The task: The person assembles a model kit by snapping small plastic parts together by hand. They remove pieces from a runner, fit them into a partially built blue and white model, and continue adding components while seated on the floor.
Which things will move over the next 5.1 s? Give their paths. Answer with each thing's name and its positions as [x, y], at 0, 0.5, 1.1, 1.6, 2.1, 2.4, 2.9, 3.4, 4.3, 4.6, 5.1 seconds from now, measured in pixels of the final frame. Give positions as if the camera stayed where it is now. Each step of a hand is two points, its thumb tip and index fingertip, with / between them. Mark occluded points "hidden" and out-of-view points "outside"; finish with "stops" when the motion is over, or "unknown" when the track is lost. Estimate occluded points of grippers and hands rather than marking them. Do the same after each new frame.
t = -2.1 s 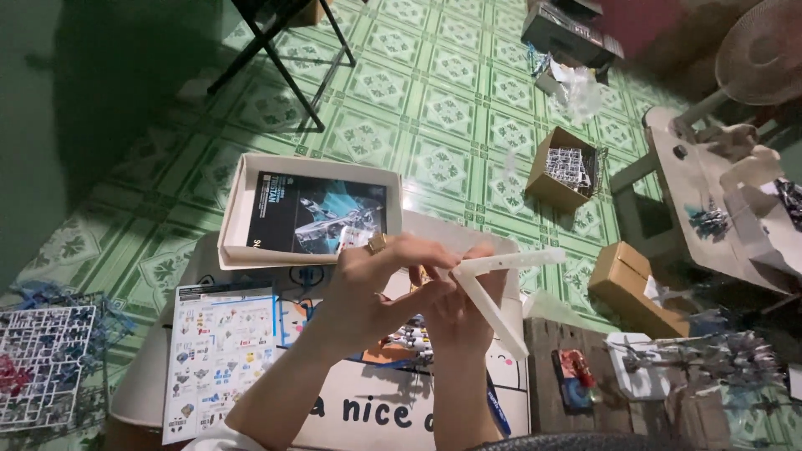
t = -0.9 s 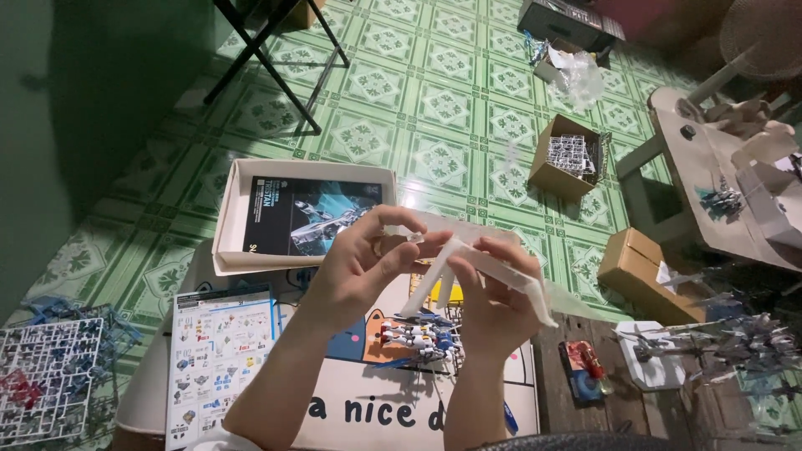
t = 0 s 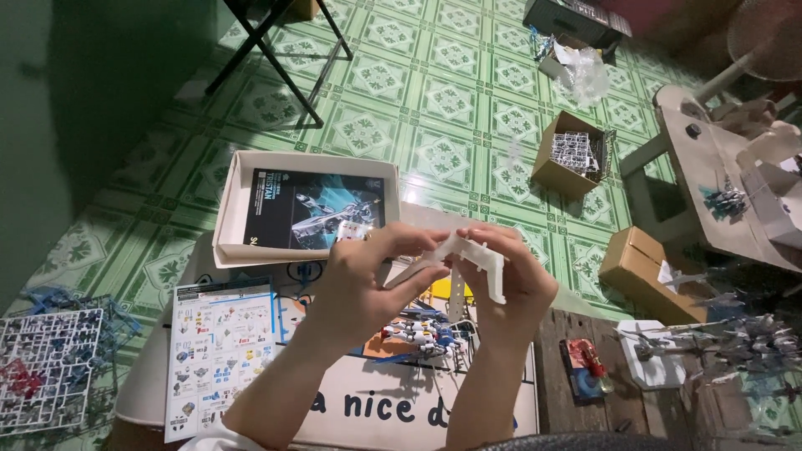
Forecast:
long bent white plastic stand arm: [485, 261] [497, 274] [487, 294] [477, 296] [467, 311] [525, 293] [532, 278] [507, 269] [538, 287] [537, 251] [492, 294]
hinged white plastic stand piece with holes: [426, 261] [426, 262] [430, 264] [433, 259] [447, 251] [455, 262] [463, 305] [436, 263] [427, 248] [434, 265] [430, 263]
left hand: [443, 276]/[436, 252] [440, 272]/[443, 246] [437, 274]/[447, 250] [437, 267]/[443, 245] [436, 271]/[429, 247] [447, 285]/[438, 250] [428, 283]/[433, 258] [449, 290]/[447, 283] [443, 259]/[412, 288] [448, 265]/[413, 308] [411, 252]/[398, 298]
right hand: [452, 251]/[469, 237] [449, 259]/[470, 242] [465, 291]/[474, 254] [478, 279]/[475, 251] [445, 278]/[475, 256] [458, 267]/[479, 239] [479, 286]/[479, 258] [448, 266]/[469, 243] [507, 266]/[516, 257] [513, 276]/[504, 250] [436, 286]/[445, 279]

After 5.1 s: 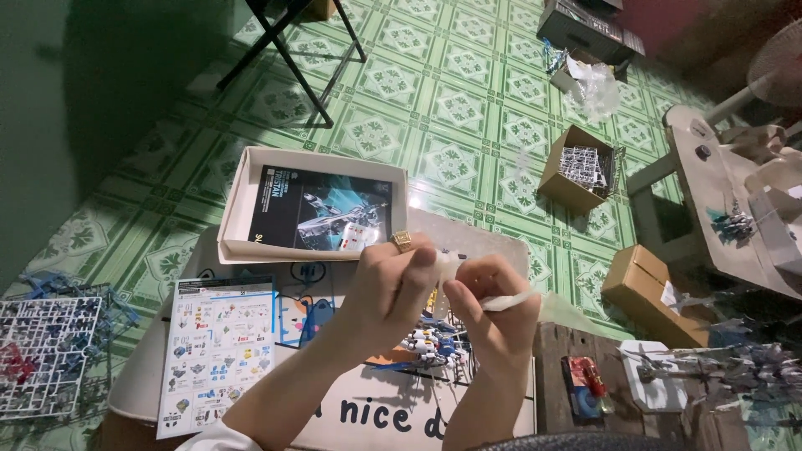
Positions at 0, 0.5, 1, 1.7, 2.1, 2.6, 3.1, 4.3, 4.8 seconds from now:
long bent white plastic stand arm: [505, 302] [511, 300] [514, 300] [543, 295] [542, 304] [541, 321] [542, 328] [530, 323] [531, 331]
hinged white plastic stand piece with holes: [446, 267] [451, 273] [454, 277] [481, 270] [480, 279] [472, 297] [472, 300] [461, 281] [459, 273]
left hand: [431, 254]/[413, 299] [451, 264]/[436, 292] [458, 252]/[439, 280] [441, 255]/[476, 213] [454, 272]/[481, 237] [448, 279]/[449, 253] [455, 294]/[464, 272] [442, 271]/[467, 259] [459, 288]/[474, 262]
right hand: [449, 291]/[458, 285] [456, 288]/[468, 270] [457, 283]/[463, 275] [498, 274]/[499, 251] [494, 286]/[491, 262] [483, 309]/[480, 270] [484, 311]/[483, 270] [469, 293]/[470, 278] [471, 284]/[482, 278]

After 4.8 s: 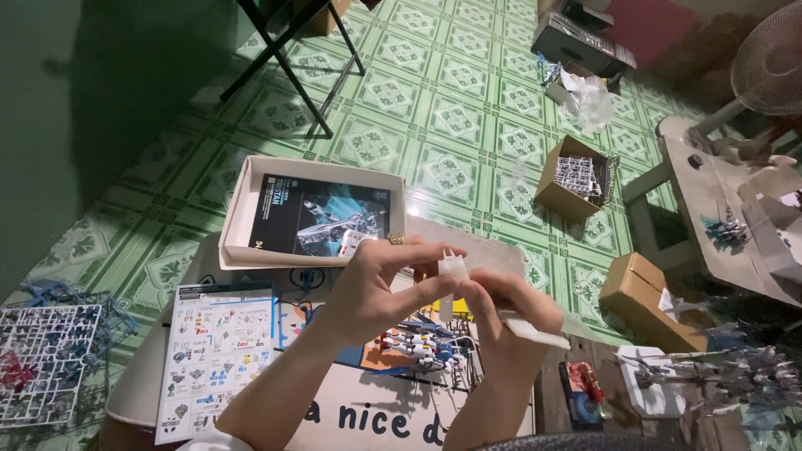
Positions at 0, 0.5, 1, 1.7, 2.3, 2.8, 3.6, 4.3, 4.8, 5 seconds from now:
long bent white plastic stand arm: [523, 330] [526, 335] [520, 342] [496, 327] [460, 333] [455, 332] [444, 322] [473, 334] [471, 335] [476, 346]
left hand: [450, 288]/[465, 262] [447, 301]/[460, 267] [448, 296]/[462, 254] [438, 289]/[455, 256] [435, 289]/[455, 257] [434, 281]/[452, 247] [429, 273]/[444, 261] [444, 280]/[445, 267] [411, 266]/[420, 269] [442, 286]/[446, 275]
right hand: [463, 285]/[474, 279] [467, 289]/[481, 278] [470, 286]/[498, 279] [465, 284]/[495, 281] [432, 306]/[448, 285] [443, 299]/[447, 277] [426, 304]/[449, 274] [433, 276]/[453, 283] [440, 277]/[456, 278] [433, 281]/[449, 276]

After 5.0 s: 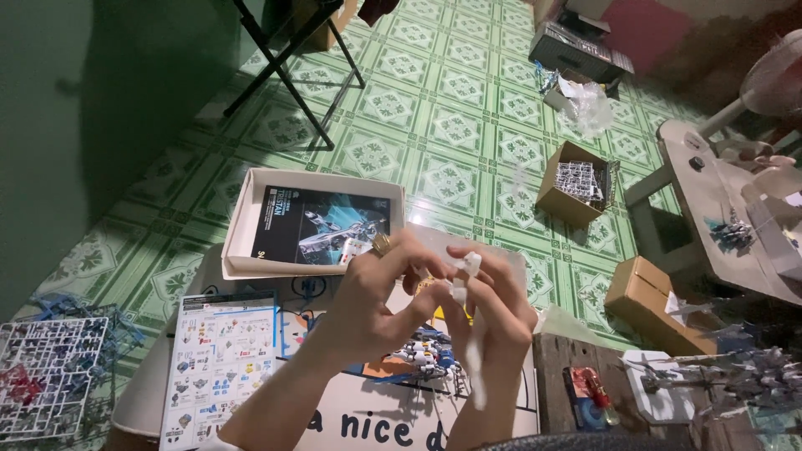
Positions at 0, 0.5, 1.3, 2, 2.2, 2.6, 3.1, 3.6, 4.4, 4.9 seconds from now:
long bent white plastic stand arm: [475, 351] [539, 345] [509, 349] [512, 351] [517, 350] [524, 349] [506, 351] [450, 351] [497, 356] [531, 349]
hinged white plastic stand piece with holes: [464, 276] [465, 293] [462, 293] [465, 292] [467, 293] [475, 296] [466, 288] [454, 282] [475, 271] [463, 283]
left hand: [440, 291]/[444, 279] [417, 313]/[447, 274] [437, 318]/[440, 291] [424, 303]/[440, 286] [420, 304]/[436, 293] [414, 298]/[428, 286] [426, 290]/[434, 287] [448, 298]/[444, 291] [427, 264]/[427, 272] [450, 302]/[434, 302]
right hand: [433, 286]/[448, 281] [500, 312]/[481, 305] [470, 312]/[437, 296] [480, 312]/[443, 296] [485, 310]/[447, 304] [495, 309]/[450, 297] [474, 305]/[442, 310] [430, 294]/[440, 287] [454, 296]/[448, 275] [478, 314]/[490, 277]

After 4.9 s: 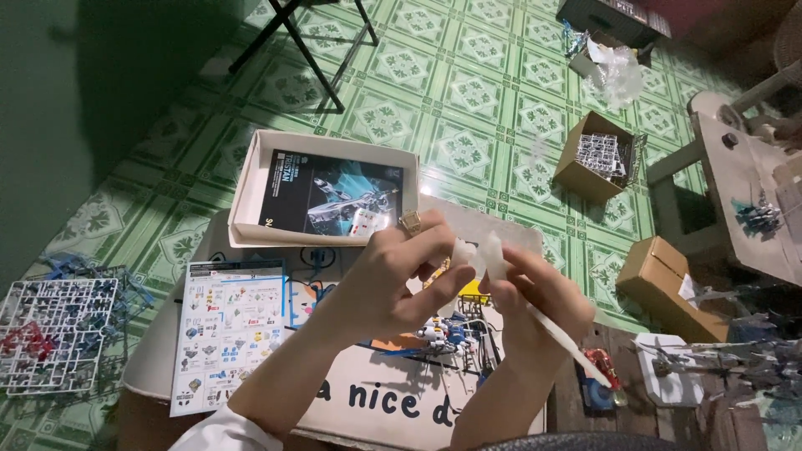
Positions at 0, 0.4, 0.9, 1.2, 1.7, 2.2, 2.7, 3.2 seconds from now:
long bent white plastic stand arm: [551, 328] [536, 331] [538, 334] [534, 332] [548, 278] [560, 275] [529, 283] [523, 293]
hinged white plastic stand piece with holes: [482, 257] [467, 263] [461, 265] [452, 269] [464, 237] [459, 230] [464, 250] [476, 245]
left hand: [470, 276]/[453, 276] [465, 283]/[454, 278] [454, 286]/[440, 281] [460, 268]/[426, 285] [441, 223]/[441, 261] [442, 222]/[434, 257] [467, 244]/[444, 279] [453, 251]/[449, 262]
right hand: [496, 290]/[510, 252] [473, 291]/[487, 259] [472, 294]/[482, 261] [468, 291]/[480, 257] [588, 259]/[540, 221] [564, 273]/[546, 259] [512, 283]/[494, 264] [489, 272]/[490, 256]

